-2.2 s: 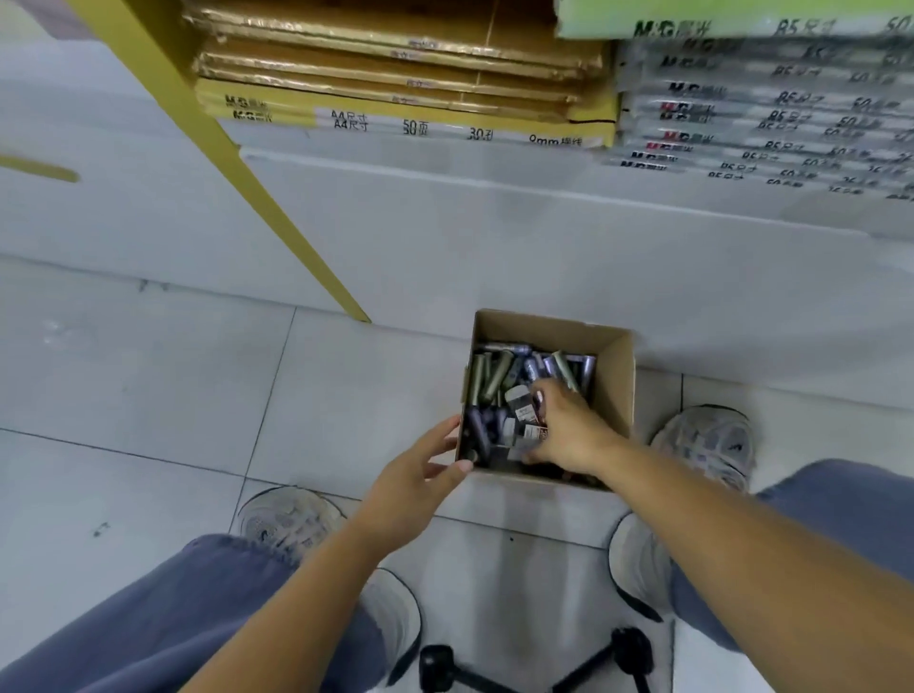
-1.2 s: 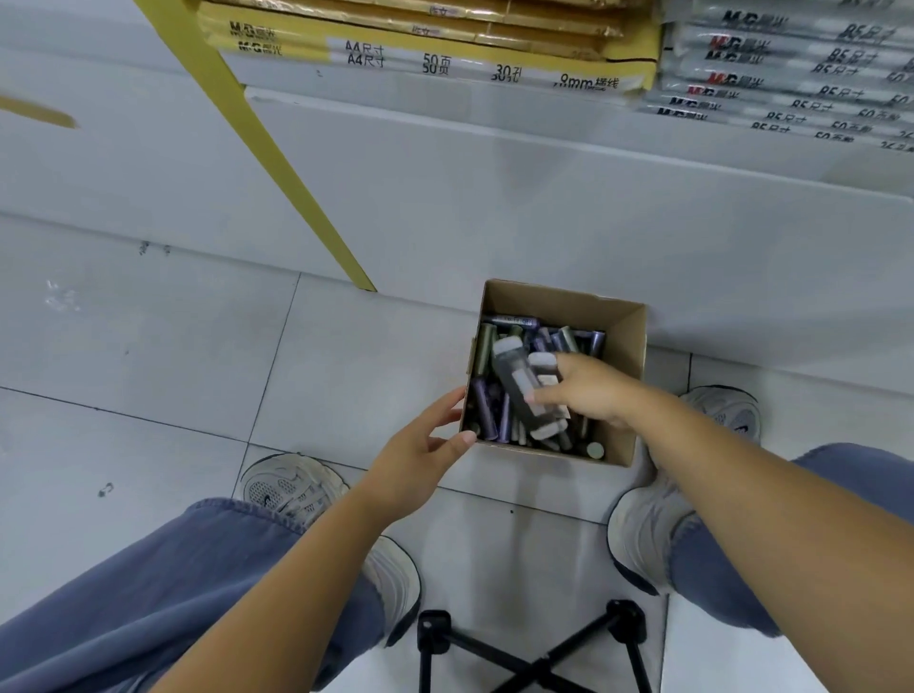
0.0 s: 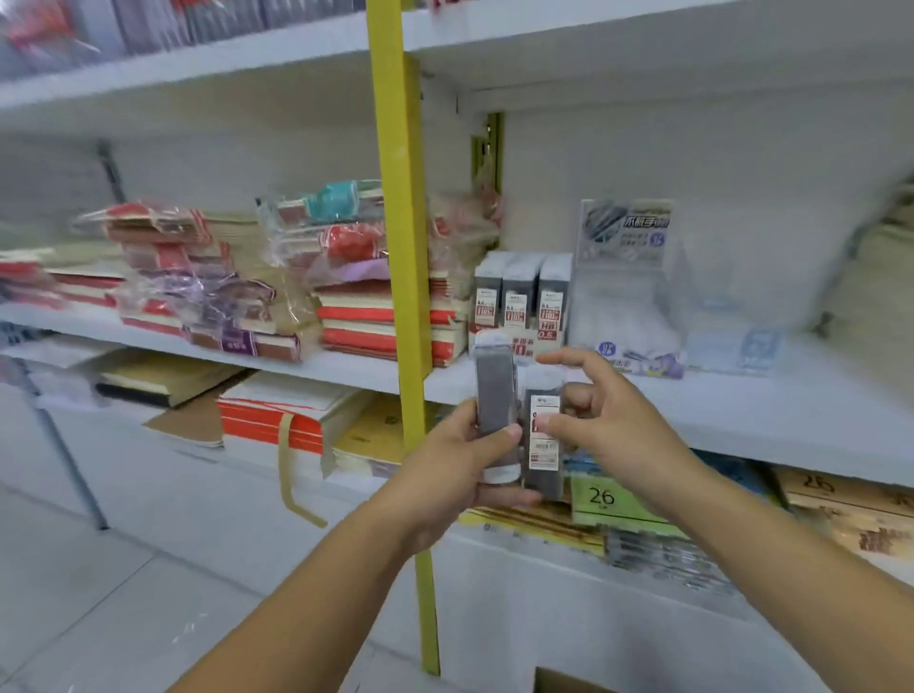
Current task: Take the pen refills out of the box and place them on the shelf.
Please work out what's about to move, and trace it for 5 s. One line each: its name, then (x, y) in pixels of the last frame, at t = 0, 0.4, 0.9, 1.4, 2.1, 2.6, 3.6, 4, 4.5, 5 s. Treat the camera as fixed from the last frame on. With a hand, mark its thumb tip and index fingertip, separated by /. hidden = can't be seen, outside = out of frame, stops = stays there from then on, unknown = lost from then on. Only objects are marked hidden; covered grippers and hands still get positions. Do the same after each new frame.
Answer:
dark pencil lead refill case: (543, 436) (573, 255) (556, 274) (549, 306) (545, 272) (545, 272) hidden hidden hidden hidden
dark pencil lead refill case: (496, 400) (430, 301) (435, 295) (452, 294) (513, 262) (511, 311) (532, 264) (523, 263) (514, 255) (514, 255)
dark pencil lead refill case: hidden hidden hidden (444, 310) (471, 301) (450, 291) (450, 307) (446, 300) (461, 311) (500, 313)
left hand: (520, 425)/(527, 400) (474, 343)/(475, 326) (466, 348)/(468, 335) (475, 346)/(475, 335) (509, 329)/(505, 318) (493, 328)/(483, 310) (464, 328)/(474, 318) (462, 319)/(473, 313) (475, 323)/(480, 312) (477, 325)/(490, 312)
right hand: (534, 418)/(533, 359) (578, 251)/(612, 205) (558, 268)/(560, 231) (559, 291)/(553, 259) (529, 294)/(538, 292) (524, 358)/(514, 328) (557, 281)/(543, 233) (539, 293)/(526, 251) (524, 282)/(518, 258) (507, 306)/(516, 293)

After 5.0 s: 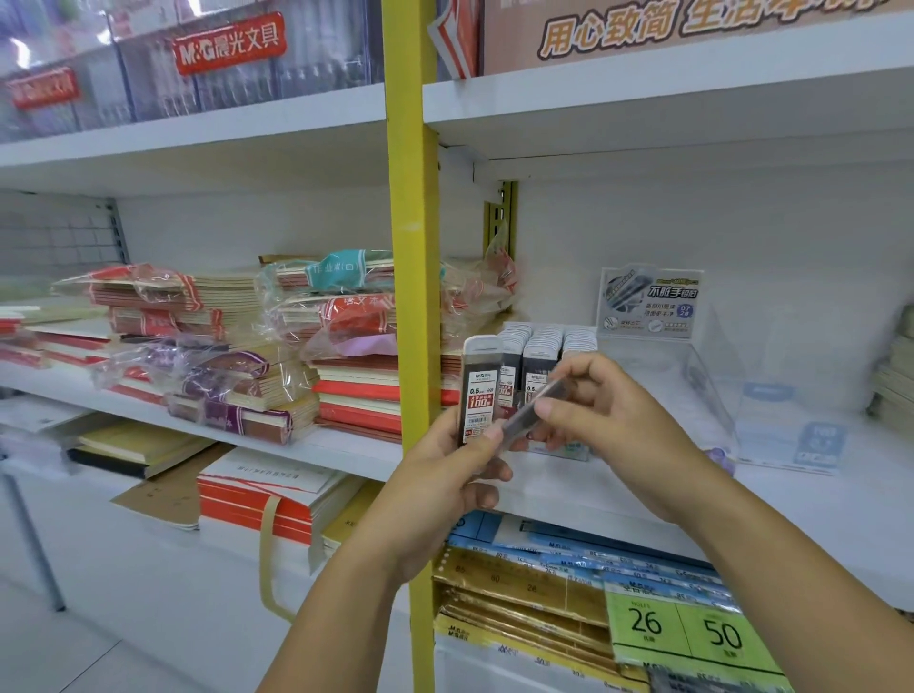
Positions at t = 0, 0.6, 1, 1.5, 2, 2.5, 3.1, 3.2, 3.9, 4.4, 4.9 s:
dark pencil lead refill case: (530, 413) (531, 446) (520, 398) (506, 321) (505, 354) (502, 375) stops
dark pencil lead refill case: (480, 389) (440, 394) (430, 392) (411, 387) (419, 388) (439, 405) (543, 438) (550, 433) (552, 359) (538, 387) (538, 387)
left hand: (501, 425)/(513, 403) (498, 424)/(495, 415) (443, 406)/(458, 405) (422, 405)/(437, 402) (428, 408)/(442, 402) (431, 420)/(441, 417) (515, 437)/(524, 438) (519, 428)/(529, 430) (528, 429)/(513, 364) (525, 433)/(514, 372) outside
right hand: (535, 401)/(544, 383) (541, 442)/(541, 422) (519, 402)/(491, 337) (504, 328)/(497, 281) (496, 346)/(506, 330) (509, 333)/(501, 314) (568, 452)/(576, 426) (578, 439)/(586, 416) (549, 344)/(560, 318) (559, 378)/(542, 328) outside

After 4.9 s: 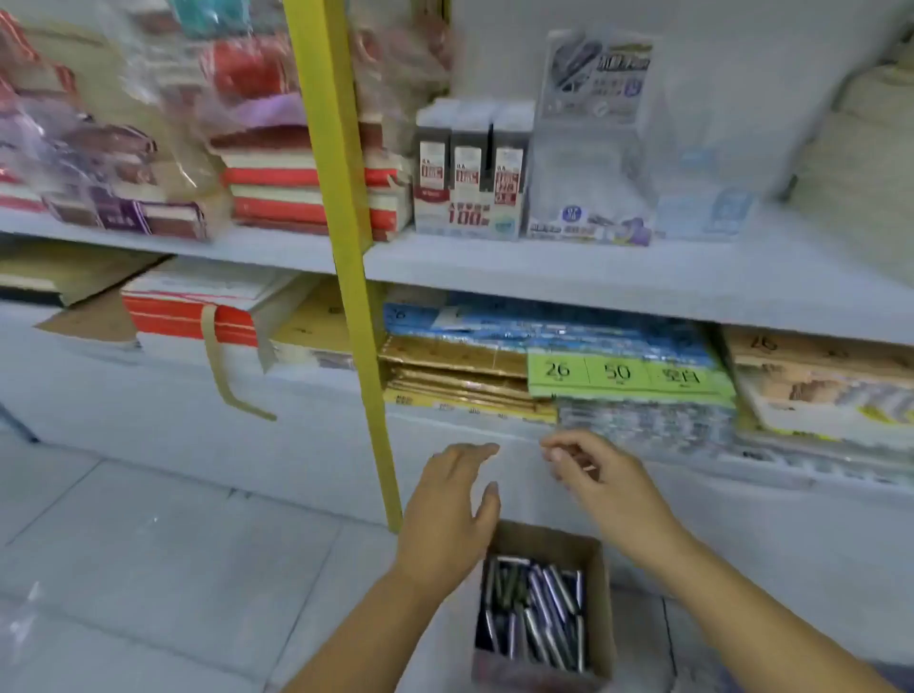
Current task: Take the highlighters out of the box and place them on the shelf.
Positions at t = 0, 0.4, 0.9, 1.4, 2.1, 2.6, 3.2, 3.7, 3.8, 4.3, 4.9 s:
purple tube: hidden hidden hidden hidden hidden (509, 627) (559, 543) (667, 393) (697, 376) (644, 306) (687, 65)
green tube: hidden hidden hidden hidden hidden hidden hidden (574, 424) (592, 397) (561, 317) (511, 238)
purple tube: hidden hidden hidden hidden hidden hidden (523, 541) (556, 383) (569, 352) (539, 311) (488, 230)
purple tube: hidden hidden (493, 633) (493, 633) (493, 633) (491, 621) (514, 523) (544, 371) (557, 339) (524, 298) (475, 222)
left hand: (494, 482)/(498, 443) (481, 641)/(459, 601) (478, 645)/(485, 617) (479, 645)/(488, 610) (480, 644)/(490, 608) (479, 645)/(487, 613) (541, 555)/(547, 546) (587, 405)/(604, 398) (604, 377)/(618, 370) (586, 328)/(588, 320) (522, 240)/(524, 241)
right hand: (550, 453)/(536, 448) (528, 627)/(532, 587) (520, 652)/(522, 620) (499, 639)/(502, 613) (492, 634)/(491, 614) (479, 647)/(483, 629) (516, 525)/(511, 503) (578, 355)/(568, 361) (606, 315)/(585, 332) (578, 302)/(597, 301) (644, 119)/(688, 84)

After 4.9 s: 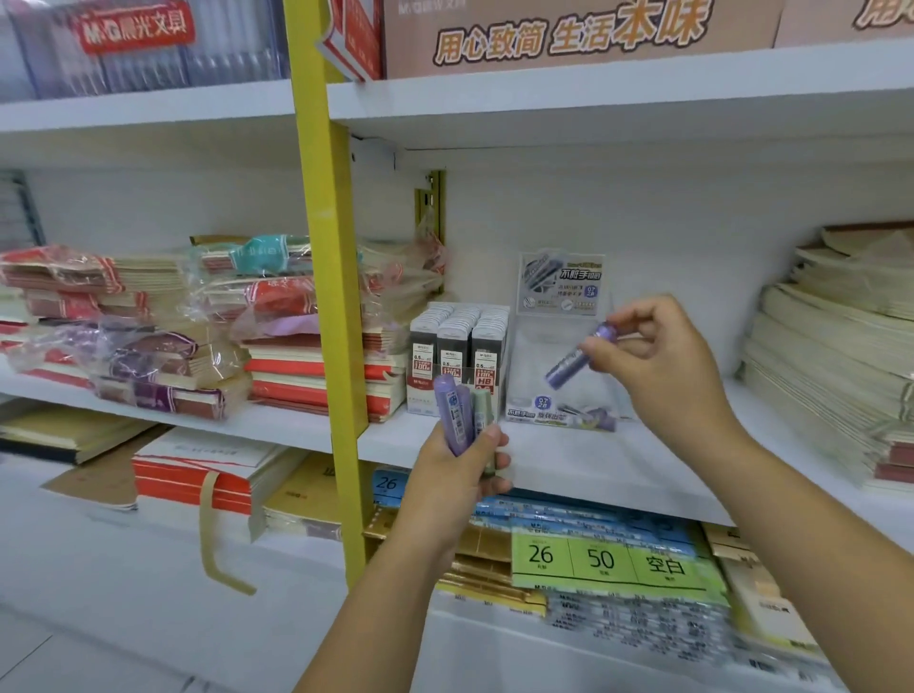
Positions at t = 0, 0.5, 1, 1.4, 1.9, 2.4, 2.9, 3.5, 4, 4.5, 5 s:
purple tube: (580, 356) (523, 362) (521, 381) stops
green tube: (484, 421) (471, 412) (467, 416) (471, 424) (510, 425) (535, 415) (574, 344) (550, 380) stops
purple tube: (464, 414) (451, 403) (446, 404) (450, 412) (487, 420) (479, 402) (489, 401) (488, 405) (499, 403) (535, 411) (558, 328)
purple tube: (450, 414) (436, 399) (432, 400) (435, 410) (464, 410) (448, 396) (456, 399) (455, 402) (464, 405) (494, 410) (465, 402)
left hand: (493, 424)/(496, 423) (476, 405)/(481, 403) (476, 408)/(480, 405) (479, 420)/(485, 420) (514, 430)/(524, 420) (498, 408)/(507, 402) (498, 404)/(500, 399) (493, 409)/(501, 406) (504, 408)/(509, 398) (530, 426)/(540, 425) (498, 408)/(480, 439)
right hand: (583, 339)/(611, 320) (524, 354)/(535, 338) (544, 366)/(525, 343) (558, 412)/(543, 395) (506, 407)/(505, 379) (506, 432)/(508, 405) (588, 336)/(592, 314) (557, 364)/(553, 347) (558, 359)/(544, 347) (540, 377)/(540, 382) (558, 309)/(577, 298)

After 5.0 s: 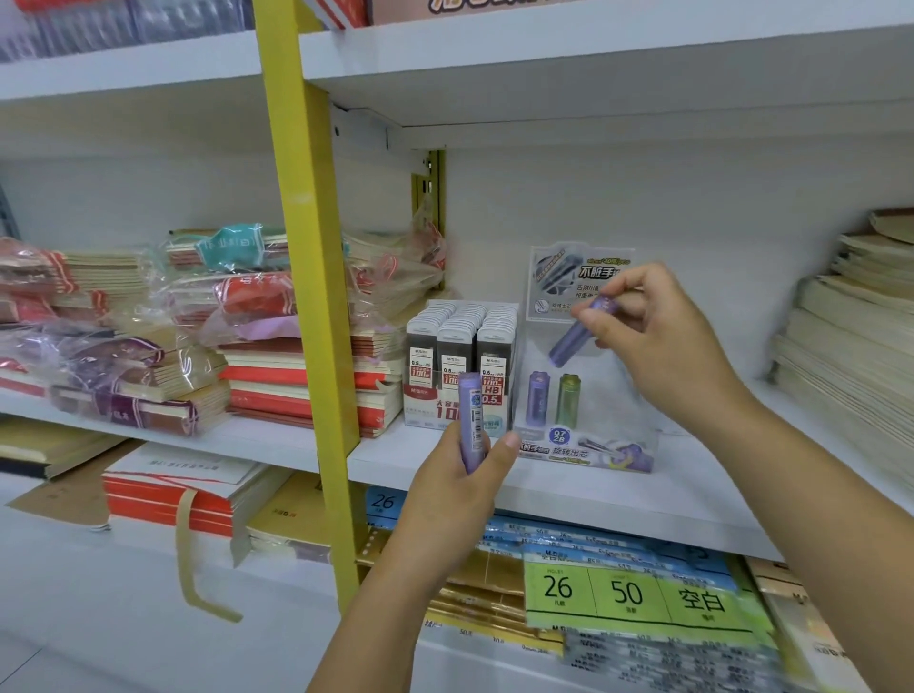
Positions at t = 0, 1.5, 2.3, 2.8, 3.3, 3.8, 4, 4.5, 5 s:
purple tube: (580, 332) (547, 375) (547, 375) (547, 375) hidden hidden hidden hidden hidden
purple tube: (471, 420) (564, 422) (604, 406) stops
left hand: (510, 427)/(488, 463) (551, 459)/(558, 423) (554, 463)/(545, 411) (525, 582)/(535, 537) outside outside outside stops
right hand: (579, 308)/(603, 296) (581, 391)/(574, 370) (606, 397)/(601, 382) (635, 523)/(619, 513) outside outside outside outside outside

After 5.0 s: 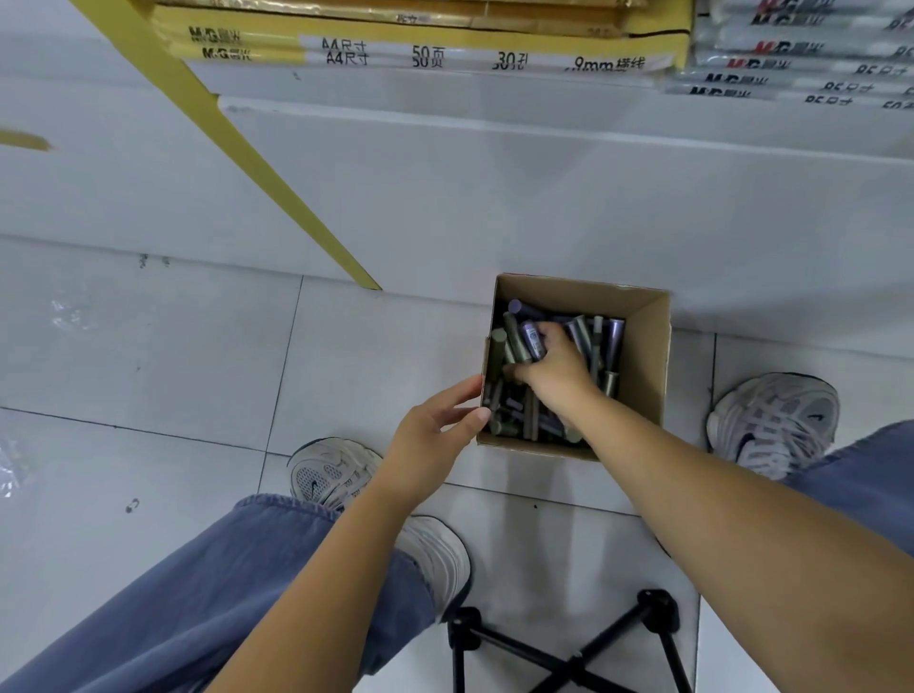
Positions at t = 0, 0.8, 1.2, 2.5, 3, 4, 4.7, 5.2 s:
purple tube: (534, 342) (520, 360) (538, 364) hidden hidden hidden hidden hidden
right hand: (504, 365)/(522, 327) (486, 365)/(496, 339) (495, 368)/(500, 343) unknown

